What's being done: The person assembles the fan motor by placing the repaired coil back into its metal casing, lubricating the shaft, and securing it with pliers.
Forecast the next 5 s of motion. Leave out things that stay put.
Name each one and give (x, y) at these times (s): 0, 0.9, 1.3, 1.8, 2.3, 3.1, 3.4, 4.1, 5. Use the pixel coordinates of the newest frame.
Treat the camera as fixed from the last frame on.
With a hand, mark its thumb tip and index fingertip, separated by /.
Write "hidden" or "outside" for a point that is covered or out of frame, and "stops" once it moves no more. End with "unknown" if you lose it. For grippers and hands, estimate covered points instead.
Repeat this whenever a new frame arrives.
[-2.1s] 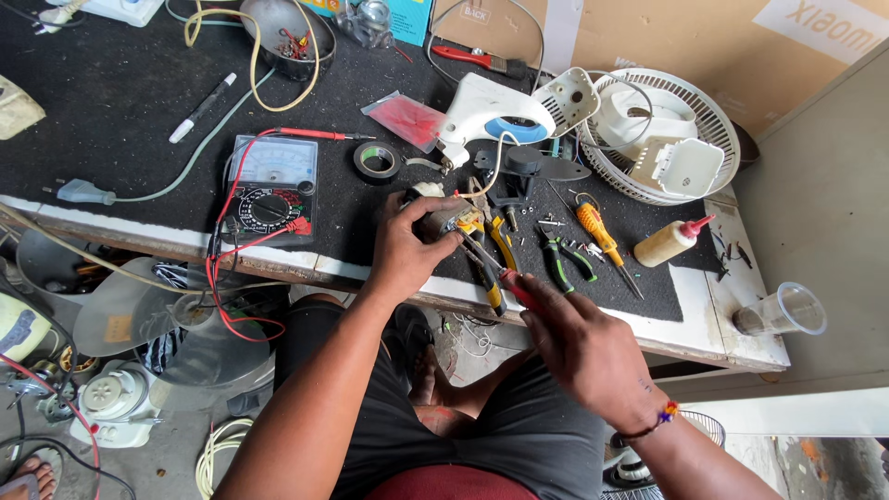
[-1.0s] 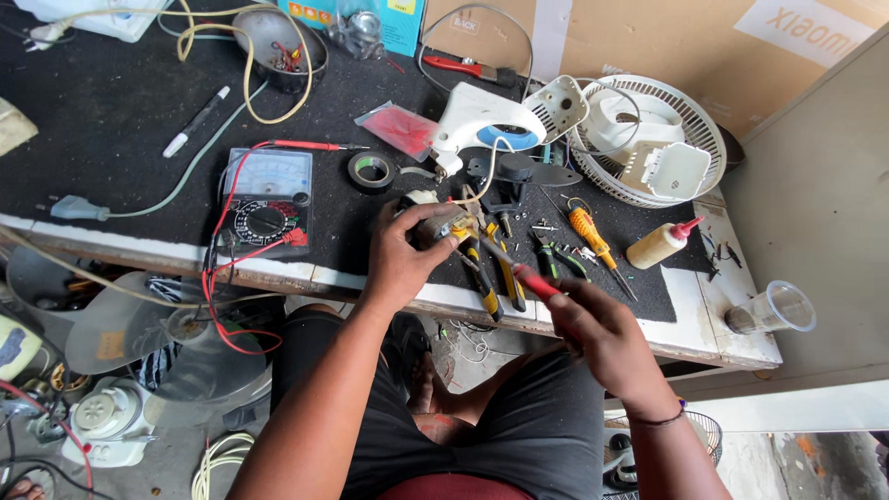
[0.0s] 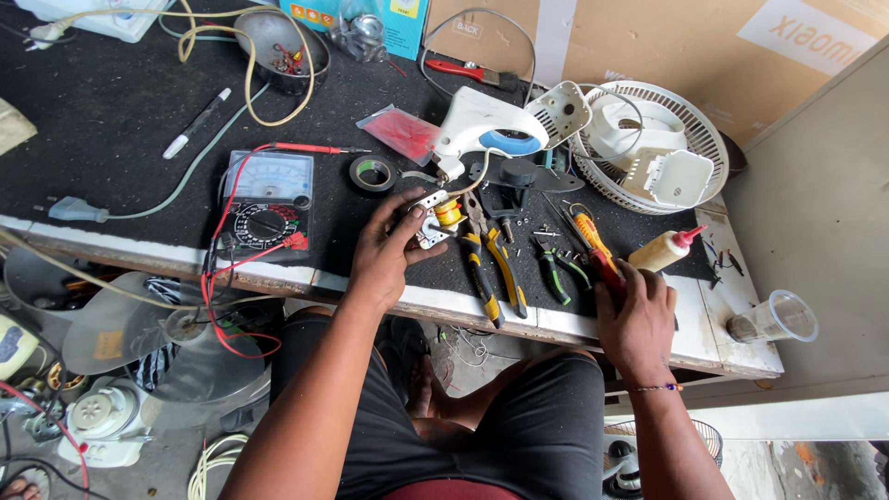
fan motor with yellow coil: (436, 218) (467, 238) (476, 240) (468, 245) (457, 242) (421, 214) (429, 218) stops
left hand: (421, 207)/(419, 189) (439, 232)/(432, 231) (454, 251)/(437, 230) (460, 268)/(431, 237) (465, 269)/(449, 216) (427, 231)/(408, 198) (434, 236)/(412, 198) (442, 238)/(417, 200) (442, 237)/(416, 197)
right hand: (598, 288)/(621, 262) (440, 284)/(475, 219) (452, 283)/(464, 232) (453, 290)/(466, 227) (456, 283)/(469, 216) (522, 211)/(519, 198) (499, 222)/(502, 208) (516, 232)/(505, 220) (511, 216)/(502, 195)

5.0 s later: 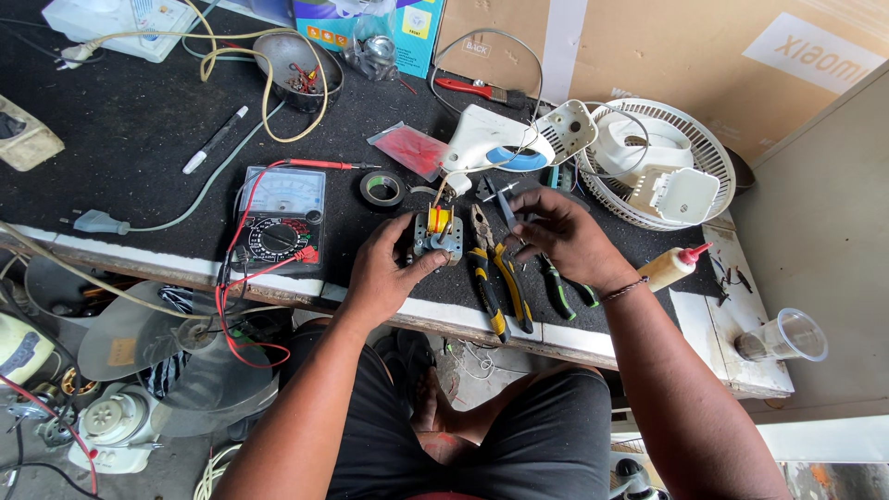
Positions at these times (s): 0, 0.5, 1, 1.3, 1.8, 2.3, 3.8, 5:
black plastic motor bracket: (504, 207) (454, 220) (448, 218) (446, 217) (448, 221) (446, 222) (446, 210) (444, 211)
left hand: (448, 251)/(423, 212) (448, 252)/(422, 213) (446, 252)/(423, 211) (446, 252)/(416, 197) (444, 251)/(435, 205) (447, 252)/(431, 200) (448, 253)/(427, 192) (409, 225)/(429, 192)
right hand: (516, 230)/(507, 210) (472, 225)/(456, 194) (465, 214)/(445, 190) (465, 206)/(443, 188) (462, 201)/(435, 181) (450, 270)/(449, 236) (460, 228)/(459, 218) (459, 226)/(462, 207)

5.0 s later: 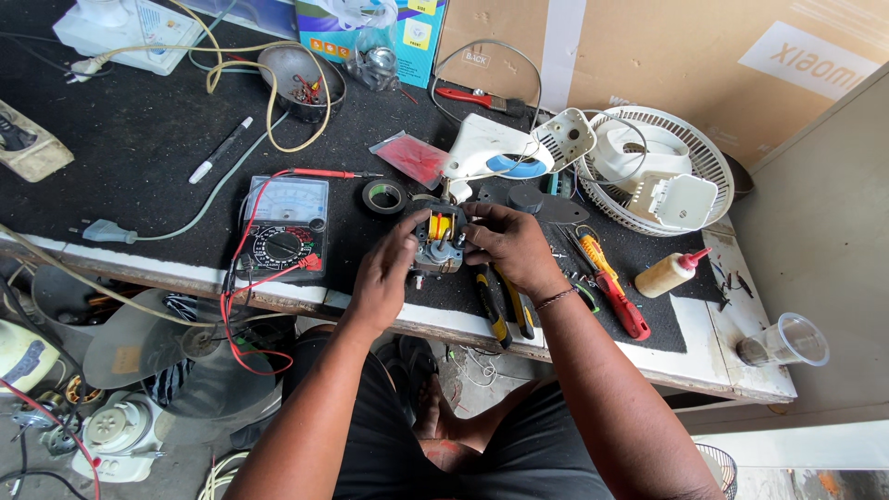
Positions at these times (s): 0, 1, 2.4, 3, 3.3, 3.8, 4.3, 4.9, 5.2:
left hand: (410, 232)/(430, 199) (418, 224)/(423, 189) (474, 261)/(433, 202) stops
right hand: (460, 232)/(462, 213) (459, 232)/(457, 214) (466, 239)/(464, 235) (462, 242)/(466, 235) (469, 244)/(471, 235) (463, 242)/(473, 239) stops

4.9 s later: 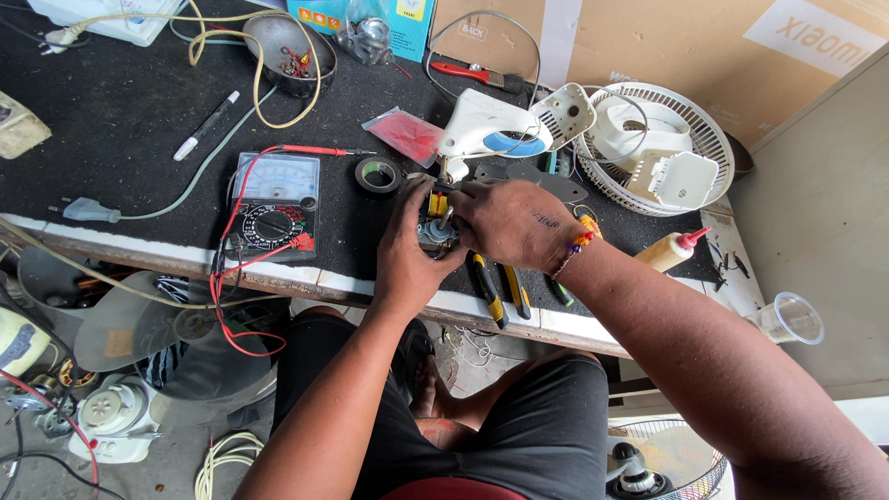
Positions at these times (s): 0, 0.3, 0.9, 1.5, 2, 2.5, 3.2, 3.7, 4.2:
long metal screw: hidden hidden hidden hidden hidden hidden (560, 218) (551, 204) (441, 173)
right hand: (456, 226)/(470, 216) (456, 217)/(471, 222) (449, 221)/(470, 219) (453, 226)/(467, 219) (451, 222)/(472, 221) (452, 216)/(474, 226) (561, 239)/(560, 234) (569, 220)/(572, 206) (460, 188)/(451, 178)

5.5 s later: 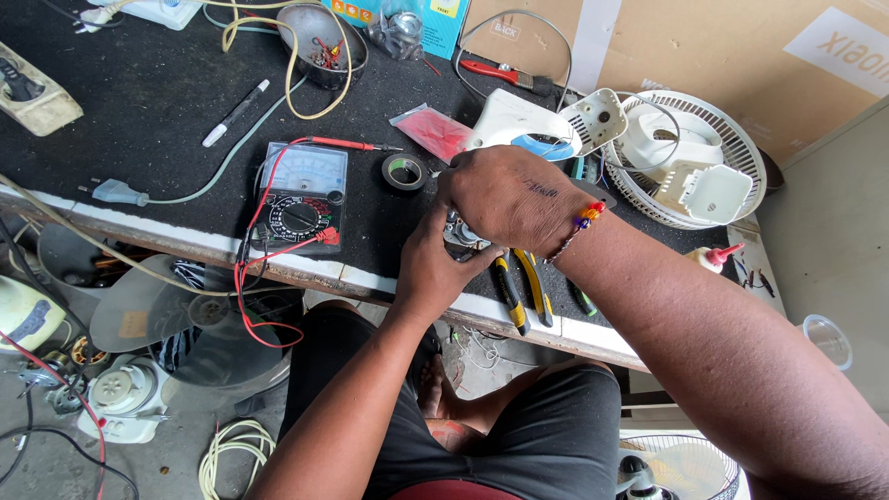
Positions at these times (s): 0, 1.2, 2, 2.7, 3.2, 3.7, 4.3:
left hand: (507, 248)/(456, 177) (502, 245)/(458, 184) (501, 246)/(455, 188) (498, 246)/(456, 193) (503, 248)/(460, 196) (503, 247)/(458, 185) (502, 245)/(457, 185)

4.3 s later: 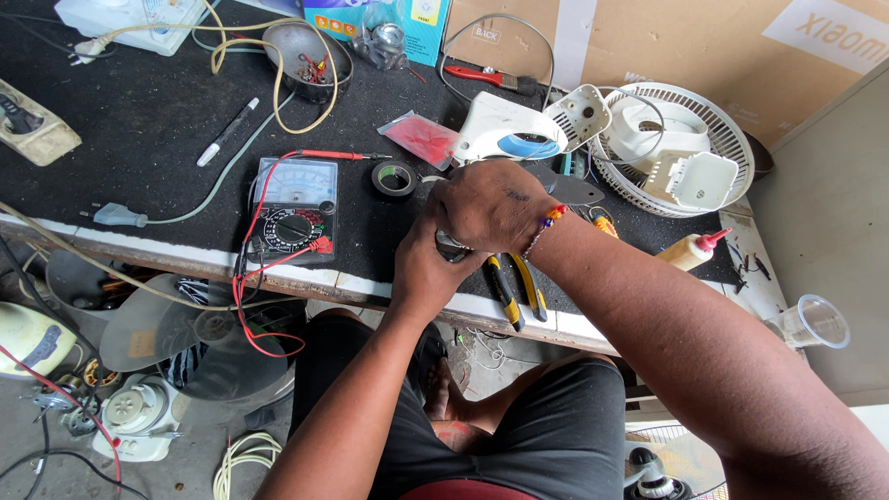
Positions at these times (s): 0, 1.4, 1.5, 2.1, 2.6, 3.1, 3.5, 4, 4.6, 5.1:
right hand: (438, 207)/(462, 207) (433, 204)/(459, 206) (436, 209)/(455, 208) (437, 207)/(460, 211) (439, 204)/(466, 208) (435, 209)/(461, 208) (438, 211)/(460, 209) (452, 209)/(471, 209) stops

